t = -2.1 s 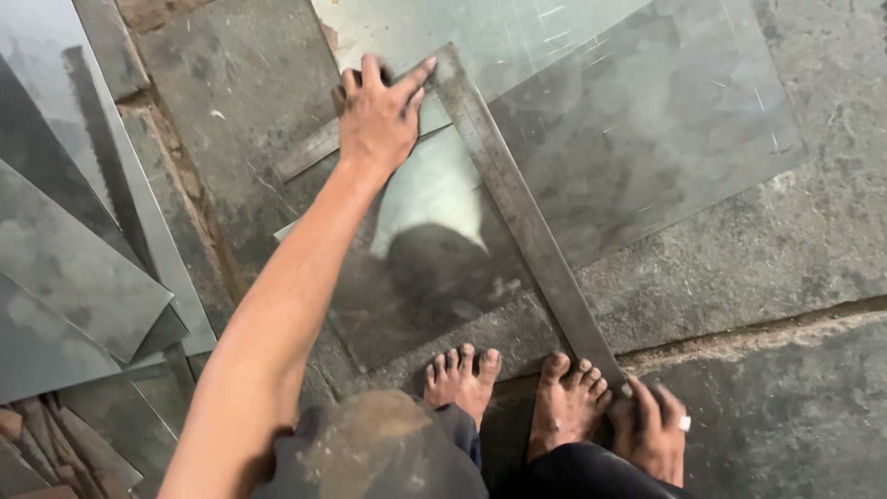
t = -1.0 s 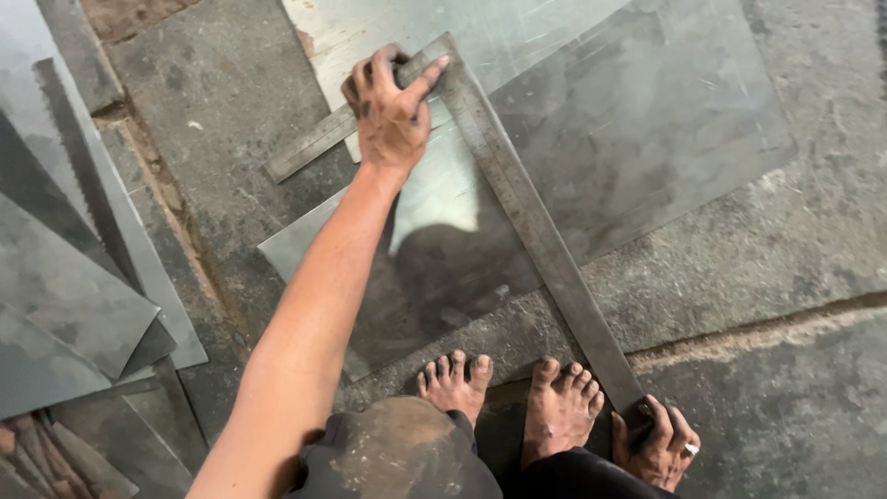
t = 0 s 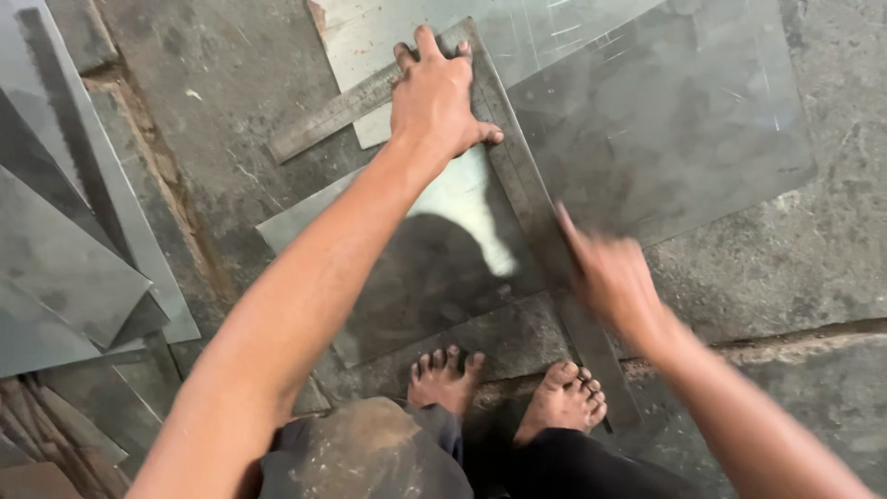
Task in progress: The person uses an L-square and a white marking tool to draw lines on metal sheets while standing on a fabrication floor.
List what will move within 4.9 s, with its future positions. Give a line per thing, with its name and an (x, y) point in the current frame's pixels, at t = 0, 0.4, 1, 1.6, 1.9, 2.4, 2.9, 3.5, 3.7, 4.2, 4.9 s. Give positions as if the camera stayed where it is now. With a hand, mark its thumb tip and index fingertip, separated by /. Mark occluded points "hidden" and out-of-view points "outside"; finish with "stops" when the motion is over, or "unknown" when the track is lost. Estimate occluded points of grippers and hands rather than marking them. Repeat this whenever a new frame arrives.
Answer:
steel L-square: (513, 166) (536, 186) (525, 179) (535, 174) (541, 182) (527, 171) (518, 153) (649, 14) outside (396, 146) (469, 138)
long dark grey metal sheet: (543, 169) (543, 169) (543, 169) (543, 169) (543, 169) (543, 169) (543, 169) (543, 169) (543, 169) (548, 159) (577, 59)
small white marking tool: (699, 448) (706, 442) (687, 471) (685, 467) (695, 471) (564, 158) (599, 169) (650, 184) (670, 190) outside (719, 174)
left hand: (498, 144)/(460, 47) (456, 89)/(472, 56) (433, 93)/(468, 59) (448, 92)/(486, 58) (453, 90)/(490, 56) (507, 148)/(468, 39) (476, 116)/(457, 21) (616, 50)/outside (507, 125)/(477, 138) (368, 242)/(325, 226) (426, 197)/(392, 169)
right hand: (578, 271)/(567, 208) (637, 417)/(662, 391) (624, 425)/(659, 416) (620, 427)/(659, 415) (629, 426)/(668, 415) (573, 185)/(581, 140) (627, 330)/(620, 284) (651, 263)/(644, 281) (609, 212)/(596, 190) (725, 14)/(789, 22) (635, 258)/(633, 279)

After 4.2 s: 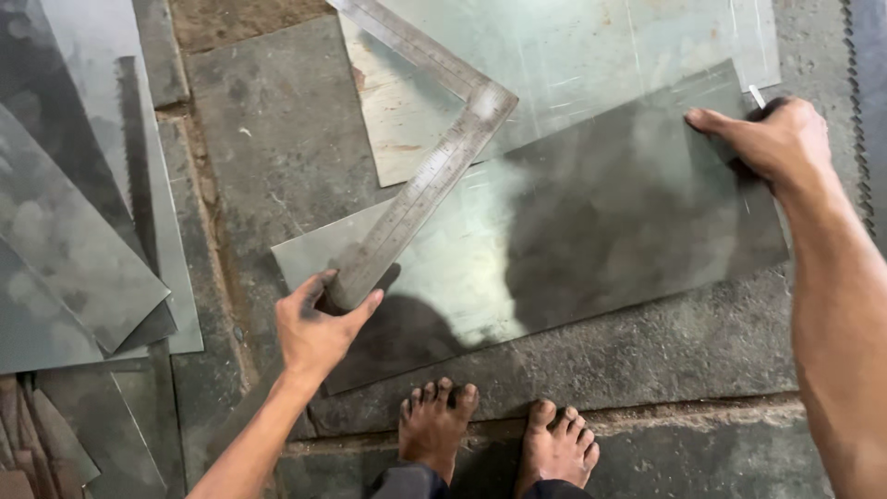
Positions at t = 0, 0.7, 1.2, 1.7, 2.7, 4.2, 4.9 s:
steel L-square: (409, 208) (474, 207) (495, 231) (512, 225) (518, 211) (540, 227) (546, 228)
long dark grey metal sheet: (543, 229) (572, 150) (571, 189) (590, 209) stops
small white marking tool: (757, 97) (695, 256) (653, 363) (649, 367) (632, 371) (570, 278) (560, 330)
left hand: (375, 292)/(336, 274) (432, 255)/(403, 227) (446, 260)/(429, 227) (454, 250)/(450, 216) (457, 240)/(450, 209) (467, 225)/(517, 200) (475, 235)/(516, 203)
right hand: (698, 123)/(751, 134) (620, 325)/(619, 346) (660, 373)/(642, 371) (640, 375)/(626, 375) (636, 381)/(631, 368) (570, 286)/(570, 273) (568, 323)/(576, 316)

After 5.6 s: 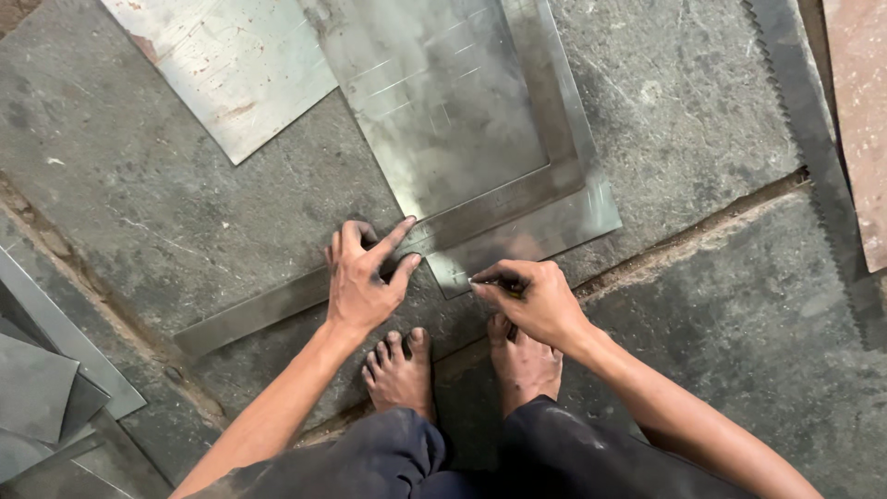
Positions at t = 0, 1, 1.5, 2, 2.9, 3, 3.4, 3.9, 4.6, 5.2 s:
steel L-square: (450, 229) (446, 230) (454, 226) (451, 227) (452, 129) (427, 152) (437, 193) (433, 180) (430, 185) (430, 191)
small white marking tool: (478, 281) (496, 238) (492, 237) (488, 237) (605, 328) (627, 349) (641, 443) (629, 445) (617, 440) (488, 237)
left hand: (416, 263)/(411, 222) (416, 264)/(412, 227) (418, 261)/(415, 224) (415, 263)/(410, 225) (451, 117)/(438, 125) (463, 183)/(444, 183) (327, 116)/(327, 84) (320, 123)/(346, 83) (331, 100)/(331, 83) (333, 110)/(355, 73)
right hand: (479, 290)/(480, 279) (505, 247)/(499, 232) (505, 286)/(502, 270) (492, 247)/(494, 235) (525, 358)/(553, 308) (537, 361)/(571, 326) (564, 406)/(611, 391) (566, 410)/(601, 402) (571, 398)/(600, 393) (508, 265)/(499, 243)

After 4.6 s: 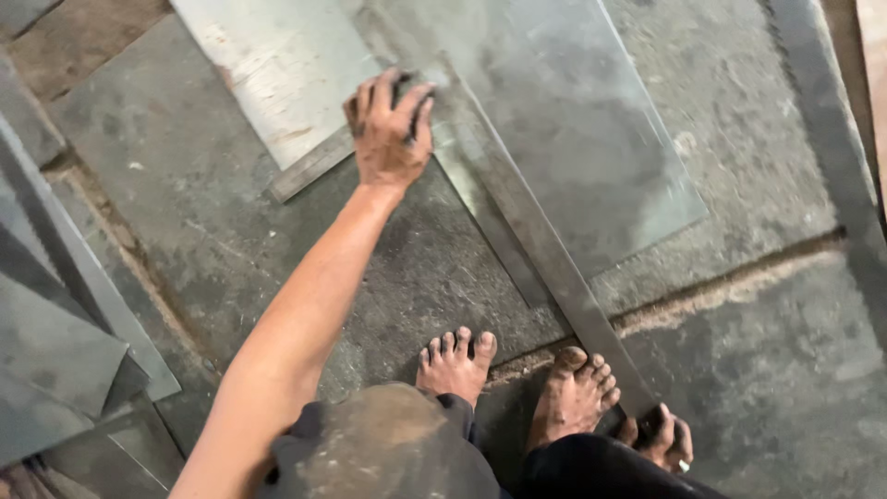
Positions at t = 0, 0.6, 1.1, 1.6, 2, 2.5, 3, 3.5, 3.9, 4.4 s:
steel L-square: (506, 187) (510, 190) (523, 192) (526, 191) (521, 187) (527, 180) (526, 180) (527, 172) (531, 177) (540, 198)
small white marking tool: (683, 464) (564, 236) (610, 293) (652, 346) (714, 451) (715, 450) (707, 455) (708, 445) (676, 346) hidden
left hand: (427, 104)/(430, 89) (429, 112)/(455, 79) (476, 138)/(460, 88) (494, 127)/(468, 88) (432, 112)/(452, 93) (445, 100)/(452, 81) (440, 115)/(468, 80) (438, 108)/(466, 76) (494, 143)/(472, 60) (484, 140)/(462, 81)
right hand: (631, 416)/(664, 413) (584, 263)/(574, 243) (498, 142)/(494, 82) (667, 369)/(666, 339) (645, 419)/(678, 404) (641, 410)/(681, 401) (642, 411)/(680, 404) (644, 406)/(682, 393) (660, 364)/(669, 341) (539, 146)/(516, 96)

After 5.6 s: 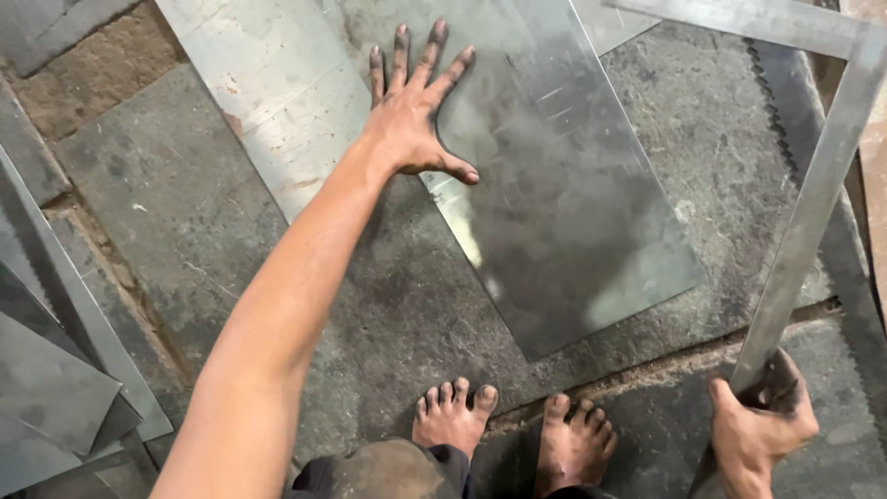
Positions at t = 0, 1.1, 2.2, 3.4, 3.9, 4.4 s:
steel L-square: (818, 187) (530, 164) (554, 226) (551, 223) stops
long dark grey metal sheet: (513, 132) (533, 215) stops
small white marking tool: hidden (568, 342) (604, 315) (593, 235) (588, 228) (561, 243)
left hand: (469, 185)/(471, 49) (447, 268)/(433, 212) (447, 281)/(437, 246) (446, 282)/(438, 247) (444, 280)/(436, 245) (434, 286)/(422, 254)
right hand: (715, 372)/(760, 355) (575, 352)/(562, 338) (605, 323)/(591, 321) (600, 241)/(602, 228) (592, 237)/(590, 224) (504, 291)/(513, 250)

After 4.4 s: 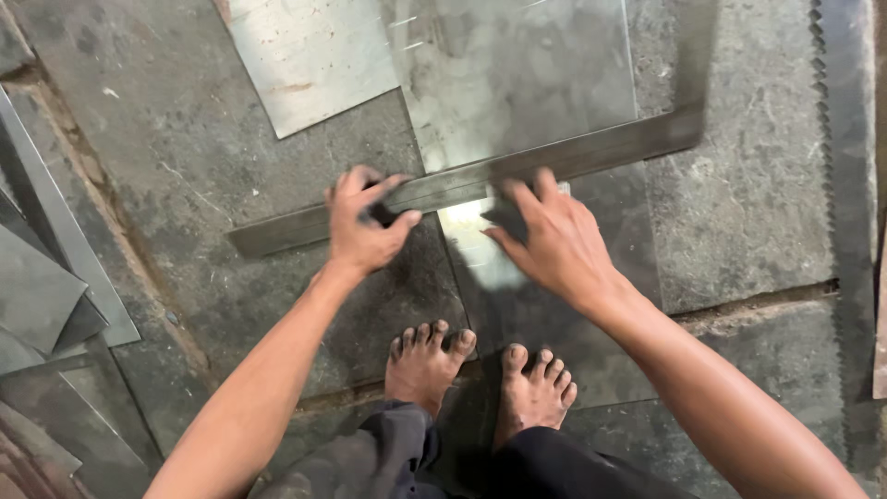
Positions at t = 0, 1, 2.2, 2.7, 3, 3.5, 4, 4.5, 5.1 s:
steel L-square: (547, 164) (468, 178) (473, 179) (474, 176) (479, 108) (533, 41) (532, 60) (536, 54) (536, 47)
small white marking tool: (563, 189) (512, 206) (501, 198) (498, 277) (496, 322) (515, 271) (554, 206) (603, 62) hidden
left hand: (414, 221)/(403, 183) (358, 233)/(344, 198) (358, 235)/(346, 201) (357, 229)/(340, 196) (375, 169)/(346, 141) (410, 112)/(389, 62) (409, 121)/(388, 73) (408, 118)/(390, 71) (410, 112)/(390, 68)
right hand: (490, 235)/(507, 191) (524, 223)/(515, 196) (510, 210)/(505, 196) (509, 319)/(513, 291) (503, 324)/(503, 315) (523, 278)/(520, 266) (559, 219)/(558, 199) (612, 76)/(612, 62) (538, 212)/(542, 198)

